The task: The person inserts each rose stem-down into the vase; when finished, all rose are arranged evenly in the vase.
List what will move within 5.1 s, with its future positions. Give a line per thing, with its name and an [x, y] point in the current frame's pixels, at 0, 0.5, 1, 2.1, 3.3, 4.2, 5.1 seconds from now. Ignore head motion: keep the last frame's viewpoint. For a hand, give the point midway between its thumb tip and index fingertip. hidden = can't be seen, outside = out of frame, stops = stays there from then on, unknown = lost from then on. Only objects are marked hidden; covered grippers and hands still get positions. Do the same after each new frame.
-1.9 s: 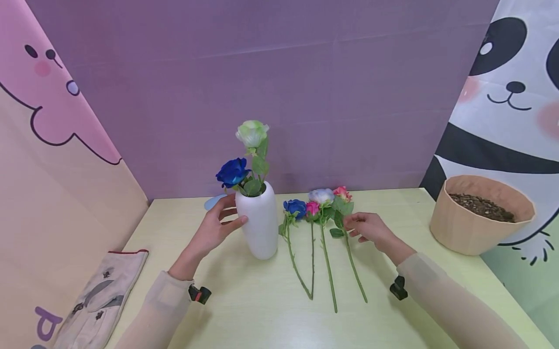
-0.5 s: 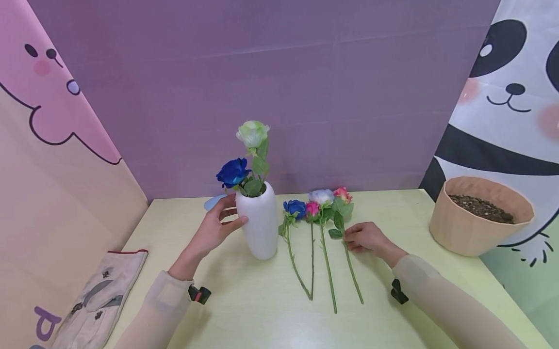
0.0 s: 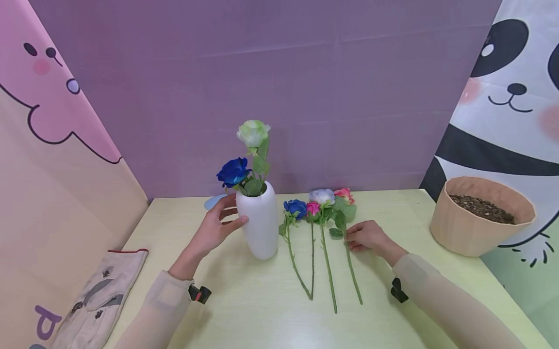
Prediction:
large coral-pink rose: [345, 234] [346, 230] [345, 219] [339, 207] [333, 176] [336, 154] [328, 138]
right hand: [353, 235] [356, 229] [354, 219] [350, 204] [341, 178] [341, 156] [328, 148]

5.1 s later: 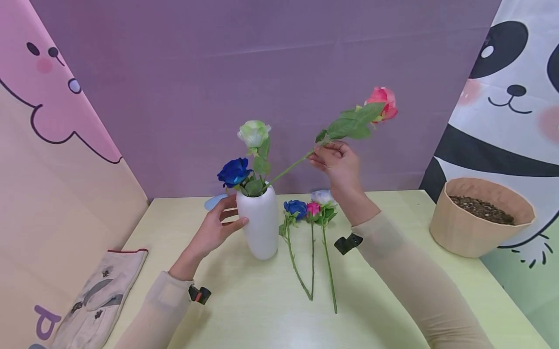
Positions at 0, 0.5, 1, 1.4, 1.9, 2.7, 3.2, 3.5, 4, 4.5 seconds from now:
large coral-pink rose: [328, 139] [311, 141] [291, 148] [282, 148] [273, 155] [269, 162] [272, 162] [272, 167] stops
right hand: [328, 148] [311, 154] [294, 161] [287, 162] [282, 166] [278, 175] [280, 178] [288, 180] [307, 189] [324, 199]

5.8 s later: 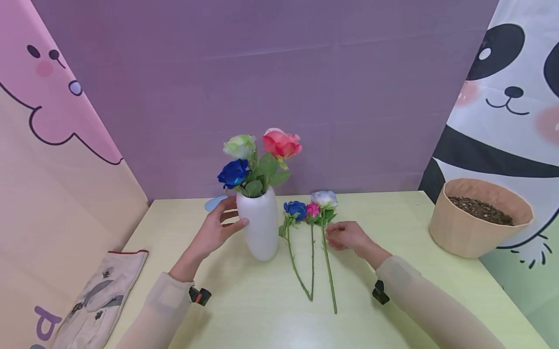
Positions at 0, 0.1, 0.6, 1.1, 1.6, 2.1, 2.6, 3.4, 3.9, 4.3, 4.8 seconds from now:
pale blue-white rose: [325, 244] [325, 244] [325, 244] [325, 244] [326, 231] [325, 212] [326, 195] [335, 163] [339, 156] [338, 151] [327, 148]
right hand: [335, 230] [335, 232] [332, 235] [332, 233] [335, 215] [338, 201] [342, 185] [348, 159] [349, 153] [347, 149] [329, 150]

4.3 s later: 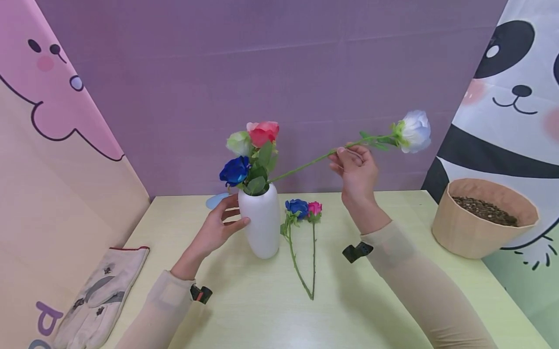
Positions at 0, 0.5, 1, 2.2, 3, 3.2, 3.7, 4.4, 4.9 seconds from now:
pale blue-white rose: [341, 149] [330, 147] [317, 145] [311, 139] [308, 137] [309, 139] [318, 138] [321, 139] [313, 135]
right hand: [350, 148] [333, 148] [316, 150] [310, 146] [307, 143] [309, 145] [319, 140] [324, 139] [313, 142]

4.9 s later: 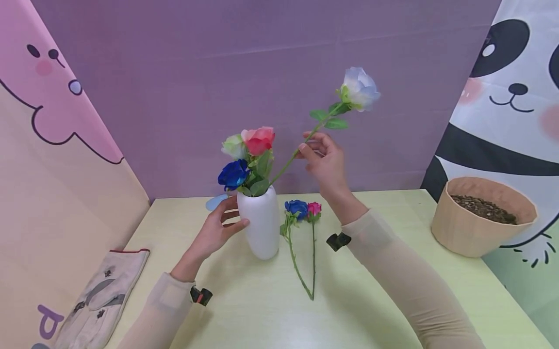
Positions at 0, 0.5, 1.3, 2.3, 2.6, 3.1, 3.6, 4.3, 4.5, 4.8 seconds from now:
pale blue-white rose: [310, 136] [296, 147] [284, 151] [282, 153] [279, 153] [268, 164] [266, 170] stops
right hand: [310, 142] [296, 155] [287, 161] [288, 160] [284, 160] [278, 170] [276, 176] [277, 174] [277, 176] [278, 178]

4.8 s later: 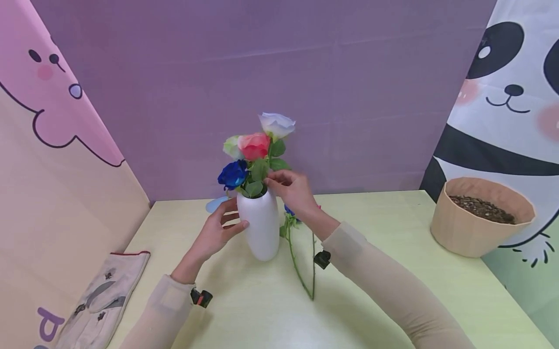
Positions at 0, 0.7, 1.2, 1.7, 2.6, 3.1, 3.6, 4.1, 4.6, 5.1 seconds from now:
small magenta rose: [314, 245] [314, 245] [314, 245] [314, 245] [314, 245] [313, 245] [315, 245] [317, 240] [317, 230] [317, 215]
right hand: [277, 180] [288, 188] [305, 195] [316, 207] [322, 232] [322, 237] [323, 238] [326, 233] [328, 218] [330, 201]

